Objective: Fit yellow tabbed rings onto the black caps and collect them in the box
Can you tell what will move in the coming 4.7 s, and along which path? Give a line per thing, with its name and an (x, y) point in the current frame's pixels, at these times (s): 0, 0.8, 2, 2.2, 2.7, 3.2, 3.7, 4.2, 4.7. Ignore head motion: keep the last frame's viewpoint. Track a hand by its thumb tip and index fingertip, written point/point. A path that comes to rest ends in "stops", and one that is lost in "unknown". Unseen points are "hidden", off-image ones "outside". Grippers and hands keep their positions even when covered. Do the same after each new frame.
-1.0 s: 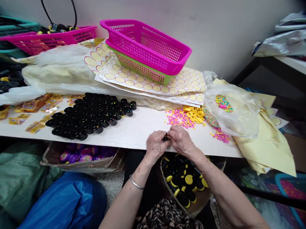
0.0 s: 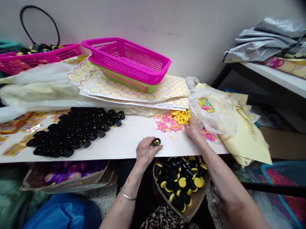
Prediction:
black cap: (156, 142) (156, 143) (154, 144) (157, 144) (156, 144) (158, 145) (156, 145) (158, 143) (164, 170)
yellow tabbed ring: hidden (189, 122) (156, 141) (158, 142) (157, 141) (159, 142) (157, 142) (160, 141) (165, 167)
left hand: (161, 146)/(157, 141) (160, 147)/(157, 141) (155, 145)/(157, 142) (155, 139)/(158, 144) (157, 139)/(158, 139) (157, 135)/(157, 143) (157, 136)/(155, 144) (159, 135)/(157, 142) (172, 175)/(170, 164)
right hand: (185, 124)/(188, 123) (188, 126)/(189, 124) (155, 148)/(159, 145) (155, 146)/(158, 144) (161, 139)/(160, 145) (157, 139)/(157, 142) (156, 139)/(156, 143) (154, 142)/(157, 141) (174, 176)/(167, 168)

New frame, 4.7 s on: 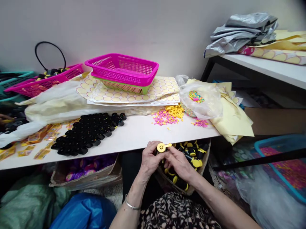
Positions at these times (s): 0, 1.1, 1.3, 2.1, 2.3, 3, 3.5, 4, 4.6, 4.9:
black cap: (161, 150) (189, 184) (190, 173) hidden hidden hidden hidden hidden hidden hidden
yellow tabbed ring: (162, 148) (190, 182) (191, 171) hidden hidden hidden hidden hidden hidden hidden
left hand: (168, 154)/(166, 146) (197, 190)/(197, 186) (186, 180)/(185, 164) (126, 121)/(120, 125) (125, 120)/(120, 125) (156, 136)/(153, 131) (157, 135)/(155, 131) (157, 135)/(156, 131) (157, 136)/(156, 132) (155, 135)/(156, 134)
right hand: (168, 152)/(163, 149) (189, 188)/(183, 176) (189, 172)/(186, 163) (192, 143)/(194, 145) (188, 129)/(188, 132) (179, 123)/(178, 123) (178, 123)/(177, 124) (176, 125)/(176, 128) (156, 130)/(156, 134) (155, 132)/(155, 135)

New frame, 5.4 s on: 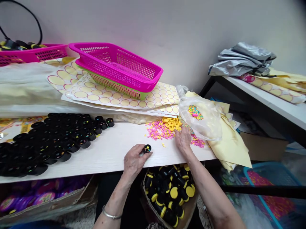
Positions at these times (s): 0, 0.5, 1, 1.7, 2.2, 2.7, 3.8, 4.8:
yellow tabbed ring: (178, 128) (154, 143) (178, 143) (177, 144) (176, 145) (176, 145) (175, 142) (153, 149)
left hand: (150, 152)/(148, 149) (147, 158)/(146, 145) (149, 157)/(147, 145) (153, 153)/(150, 149) (151, 155)/(150, 150) (151, 155)/(150, 150) (150, 157)/(148, 148) (150, 147)/(152, 147)
right hand: (177, 131)/(179, 128) (156, 145)/(155, 140) (177, 143)/(176, 139) (163, 140)/(162, 142) (151, 148)/(150, 153) (151, 148)/(150, 153) (169, 142)/(171, 140) (148, 152)/(151, 143)

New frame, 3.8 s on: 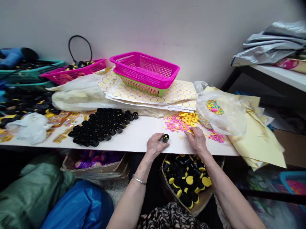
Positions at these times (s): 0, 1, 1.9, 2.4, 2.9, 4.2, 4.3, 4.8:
black cap: (165, 138) (167, 138) (165, 142) (164, 140) (174, 168) (190, 173) hidden hidden
yellow tabbed ring: (190, 132) (169, 135) (165, 139) (164, 137) (175, 166) (191, 171) hidden hidden
left hand: (166, 143)/(165, 136) (167, 134)/(168, 135) (166, 134)/(164, 138) (168, 142)/(168, 137) (176, 170)/(181, 161) (154, 146)/(155, 140) (143, 132)/(143, 128) (140, 115)/(136, 114)
right hand: (184, 132)/(186, 130) (165, 138)/(167, 131) (166, 133)/(166, 138) (166, 133)/(166, 138) (185, 160)/(174, 160) (188, 174)/(189, 163) (190, 171)/(192, 162) (196, 139)/(193, 138)

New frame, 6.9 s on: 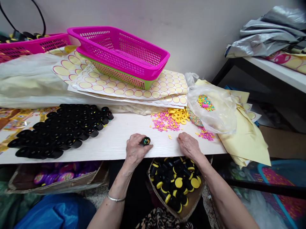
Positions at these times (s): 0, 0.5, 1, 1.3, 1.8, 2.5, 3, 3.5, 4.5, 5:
black cap: (146, 141) (146, 141) (147, 143) (145, 143) (142, 144) (146, 141) (148, 142) (143, 143) (149, 143) (156, 160)
yellow tabbed ring: hidden hidden hidden hidden hidden (187, 119) (185, 121) (144, 141) (149, 141) (156, 155)
left hand: (151, 145)/(147, 138) (151, 145)/(148, 138) (152, 146)/(149, 141) (150, 146)/(149, 144) (149, 145)/(149, 145) (151, 146)/(148, 139) (153, 149)/(148, 138) (148, 147)/(148, 146) (147, 135)/(148, 143) (162, 161)/(158, 147)
right hand: (180, 138)/(179, 141) (182, 136)/(182, 139) (175, 138)/(174, 140) (149, 141)/(149, 146) (147, 144)/(145, 145) (187, 123)/(186, 120) (180, 125)/(182, 120) (148, 145)/(146, 147) (147, 135)/(148, 140) (161, 150)/(161, 151)

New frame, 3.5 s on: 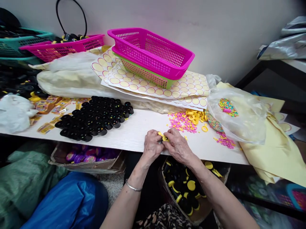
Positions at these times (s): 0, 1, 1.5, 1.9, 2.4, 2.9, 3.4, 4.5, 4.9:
black cap: (162, 139) (168, 140) (175, 154) (198, 197) (200, 204) (203, 190) hidden hidden hidden
yellow tabbed ring: (163, 136) (168, 137) (176, 151) (198, 194) (200, 200) (204, 187) hidden hidden hidden
left hand: (165, 143)/(165, 142) (167, 132)/(166, 140) (182, 158)/(177, 144) (204, 210)/(205, 187) (206, 215)/(206, 208) (188, 202)/(187, 175) (121, 124)/(114, 126) (162, 141)/(158, 134) (163, 140)/(159, 133)
right hand: (167, 141)/(165, 142) (167, 131)/(166, 136) (182, 147)/(181, 148) (207, 189)/(190, 182) (199, 211)/(190, 193) (198, 188)/(197, 174) (197, 173)/(204, 162) (190, 138)/(190, 142) (194, 138)/(192, 140)

